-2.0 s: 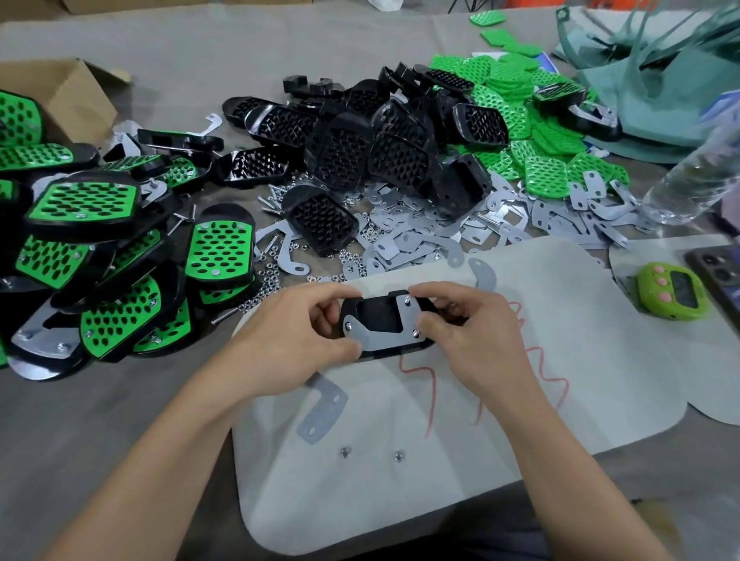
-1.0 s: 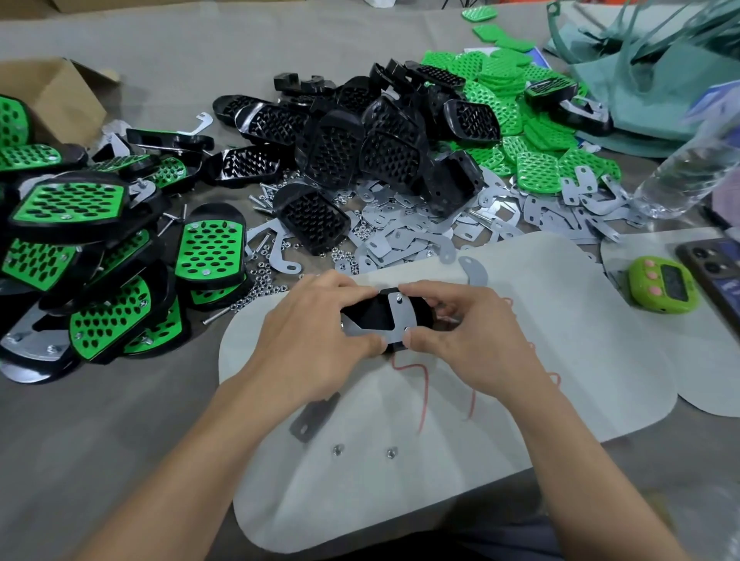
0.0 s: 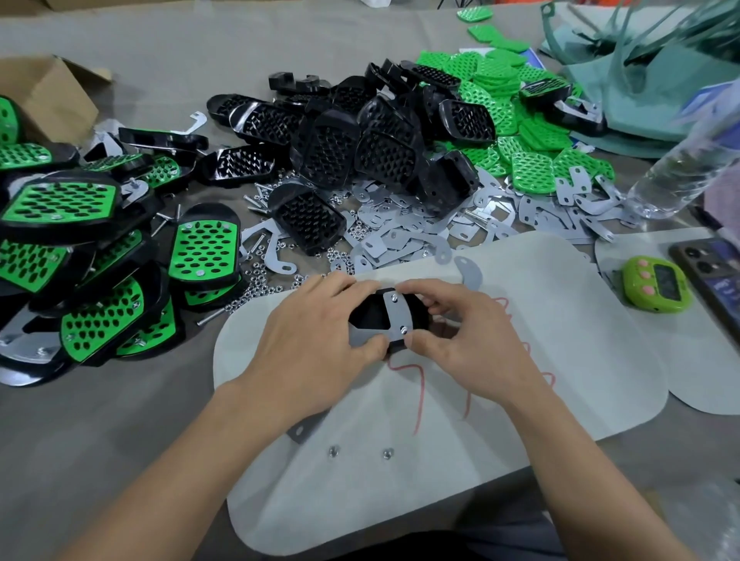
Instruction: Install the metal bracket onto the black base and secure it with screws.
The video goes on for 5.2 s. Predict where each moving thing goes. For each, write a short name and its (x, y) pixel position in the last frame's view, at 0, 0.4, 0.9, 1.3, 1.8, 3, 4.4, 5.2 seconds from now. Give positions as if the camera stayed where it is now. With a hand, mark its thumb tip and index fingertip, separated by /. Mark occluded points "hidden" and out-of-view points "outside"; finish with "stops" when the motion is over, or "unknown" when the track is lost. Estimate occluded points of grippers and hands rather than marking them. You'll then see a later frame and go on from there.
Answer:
curved metal bracket: hidden hidden hidden hidden hidden hidden (361, 259) (363, 287)
left hand: (385, 332)/(379, 281) (404, 364)/(397, 286) (386, 363)/(397, 296) (368, 347)/(367, 301) (366, 346)/(373, 325) (334, 274)/(362, 257) (335, 262)/(343, 280) (335, 289)/(342, 283)
right hand: (411, 339)/(399, 291) (408, 344)/(401, 297) (398, 366)/(393, 285) (398, 343)/(401, 269) (414, 336)/(408, 267) (458, 248)/(438, 241) (396, 268)/(391, 266) (394, 273)/(381, 271)

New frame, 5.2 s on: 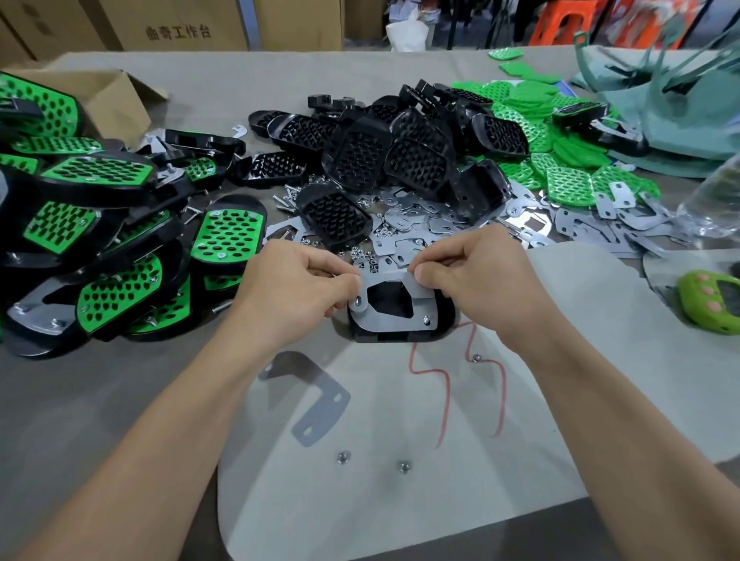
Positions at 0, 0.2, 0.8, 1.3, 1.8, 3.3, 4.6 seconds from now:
black plastic base with bolts: (400, 312) (400, 312) (401, 313) (399, 317) (400, 316) (412, 322) (408, 309)
curved metal bracket: (386, 281) (386, 282) (392, 288) (389, 292) (391, 290) (406, 297) (407, 292)
left hand: (356, 282)/(364, 275) (354, 287)/(357, 281) (377, 334)/(376, 277) (372, 337)/(373, 288) (370, 312)/(380, 280) (422, 332)/(408, 324) (416, 342)/(396, 322)
right hand: (420, 269)/(406, 265) (417, 271)/(410, 275) (448, 295)/(419, 284) (417, 301)/(418, 284) (417, 303)/(415, 290) (422, 297)/(416, 292) (437, 230)/(432, 226)

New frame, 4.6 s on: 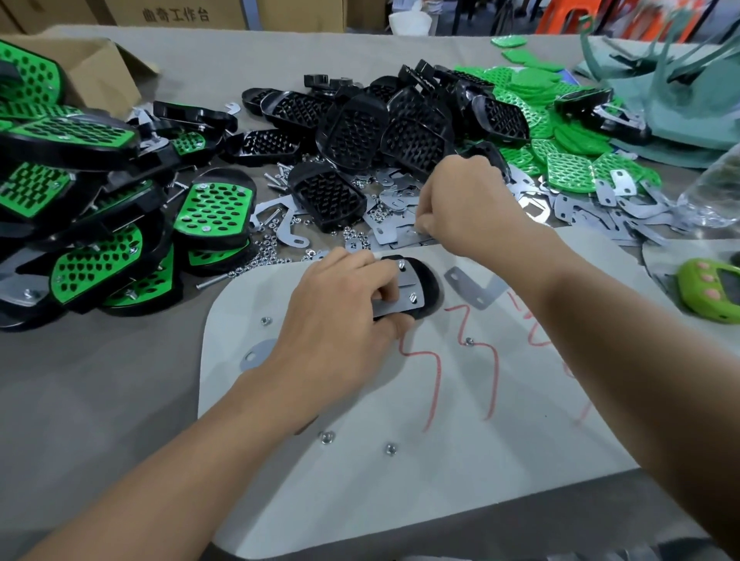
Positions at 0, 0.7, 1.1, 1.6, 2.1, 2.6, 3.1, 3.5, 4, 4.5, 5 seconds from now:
curved metal bracket: (399, 272) (401, 270) (397, 269) (389, 268) (389, 268) (385, 267) (382, 266) (380, 267) (381, 265) (391, 265) (394, 273)
small silver nut: hidden (410, 237) (405, 247) (403, 255) (410, 244) (410, 253) stops
left hand: (407, 324)/(387, 303) (405, 326)/(388, 295) (409, 326)/(387, 291) (407, 324)/(393, 257) (413, 323)/(390, 254) (395, 315)/(389, 256) (385, 308)/(394, 249) (380, 316)/(387, 246) (391, 310)/(386, 228) (409, 324)/(384, 293) (405, 330)/(379, 310)
right hand: (433, 211)/(427, 208) (421, 239)/(413, 233) (414, 247)/(406, 246) (412, 253)/(402, 249) (419, 248)/(412, 245) (419, 253)/(411, 251) (416, 257)/(408, 255) (414, 259)/(406, 256) (414, 257)/(407, 255) (414, 255)/(408, 251) (407, 256)/(405, 251)

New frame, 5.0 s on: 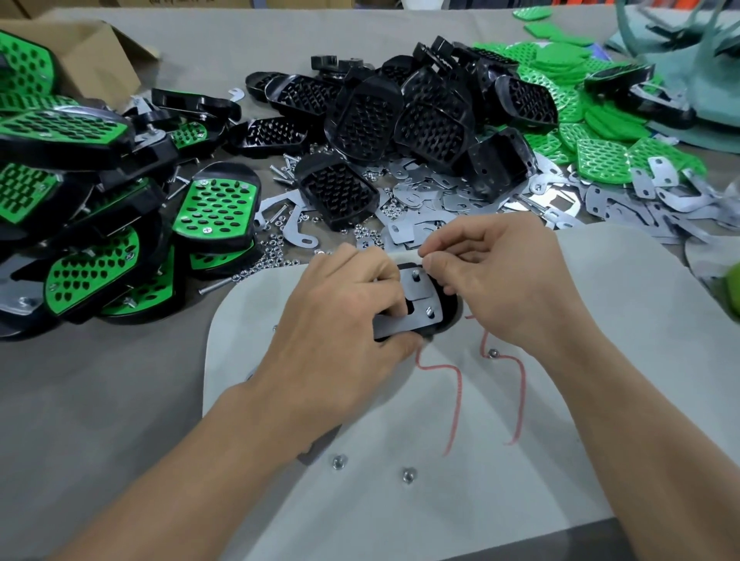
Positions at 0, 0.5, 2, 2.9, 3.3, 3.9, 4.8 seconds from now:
small silver nut: (422, 259) (423, 259) (408, 271) (414, 275) stops
left hand: (421, 341)/(394, 320) (420, 344)/(405, 273) (421, 344)/(411, 301) (421, 346)/(413, 298) (422, 348)/(417, 302) (425, 347)/(416, 308) (430, 343)/(425, 301)
right hand: (423, 259)/(422, 254) (433, 258)/(425, 257) (414, 261)/(414, 276) (435, 251)/(423, 283) (435, 242)/(413, 269) (441, 280)/(412, 263) (442, 271)/(425, 272)

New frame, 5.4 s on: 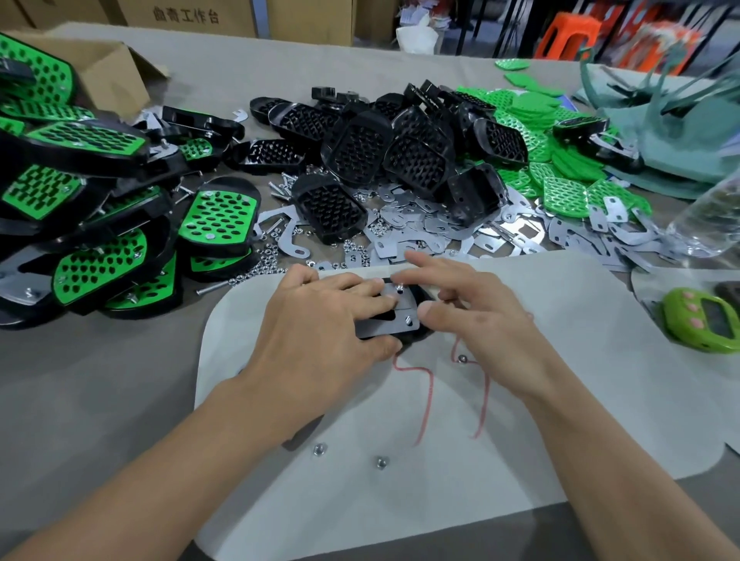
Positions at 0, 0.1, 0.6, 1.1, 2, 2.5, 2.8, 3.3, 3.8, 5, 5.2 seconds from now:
black plastic base with bolts: (395, 311) (396, 312) (397, 311) (384, 320) (385, 325) (394, 317) stops
right hand: (422, 313)/(395, 284) (431, 298)/(414, 305) (432, 292)/(412, 286) (415, 297)/(394, 276) (397, 282)/(389, 287) (421, 280)/(411, 289) (409, 281)/(421, 281) (399, 281)/(414, 281) (411, 284)/(416, 290) (407, 284)/(413, 289) (405, 278)/(410, 281)

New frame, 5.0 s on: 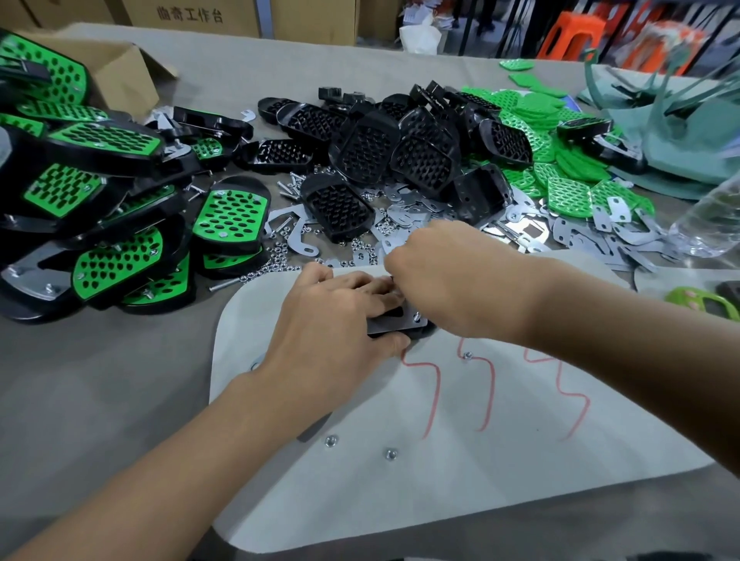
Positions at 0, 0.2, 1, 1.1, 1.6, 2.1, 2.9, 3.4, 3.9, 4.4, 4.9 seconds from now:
black plastic base with bolts: (399, 318) (400, 318) (402, 308) (402, 308) (396, 307) stops
small silver nut: (467, 356) (467, 356) (466, 357) (465, 357) (417, 313) stops
left hand: (411, 341)/(405, 310) (411, 342)/(401, 310) (414, 337)/(406, 300) (420, 333)/(407, 298) (418, 320)/(408, 292) (417, 323)/(406, 290) (404, 345)/(399, 323) (397, 336)/(395, 308) (398, 325)/(395, 268) (401, 330)/(392, 267) (405, 333)/(394, 266)
right hand: (415, 282)/(421, 286) (412, 276)/(418, 278) (467, 335)/(470, 356) (471, 348)/(470, 356) (428, 305)/(418, 313) (423, 307)/(420, 320) (426, 311)/(421, 321) (422, 305)/(431, 318) (430, 307)/(424, 320) (436, 298)/(429, 302) (418, 300)/(414, 305)

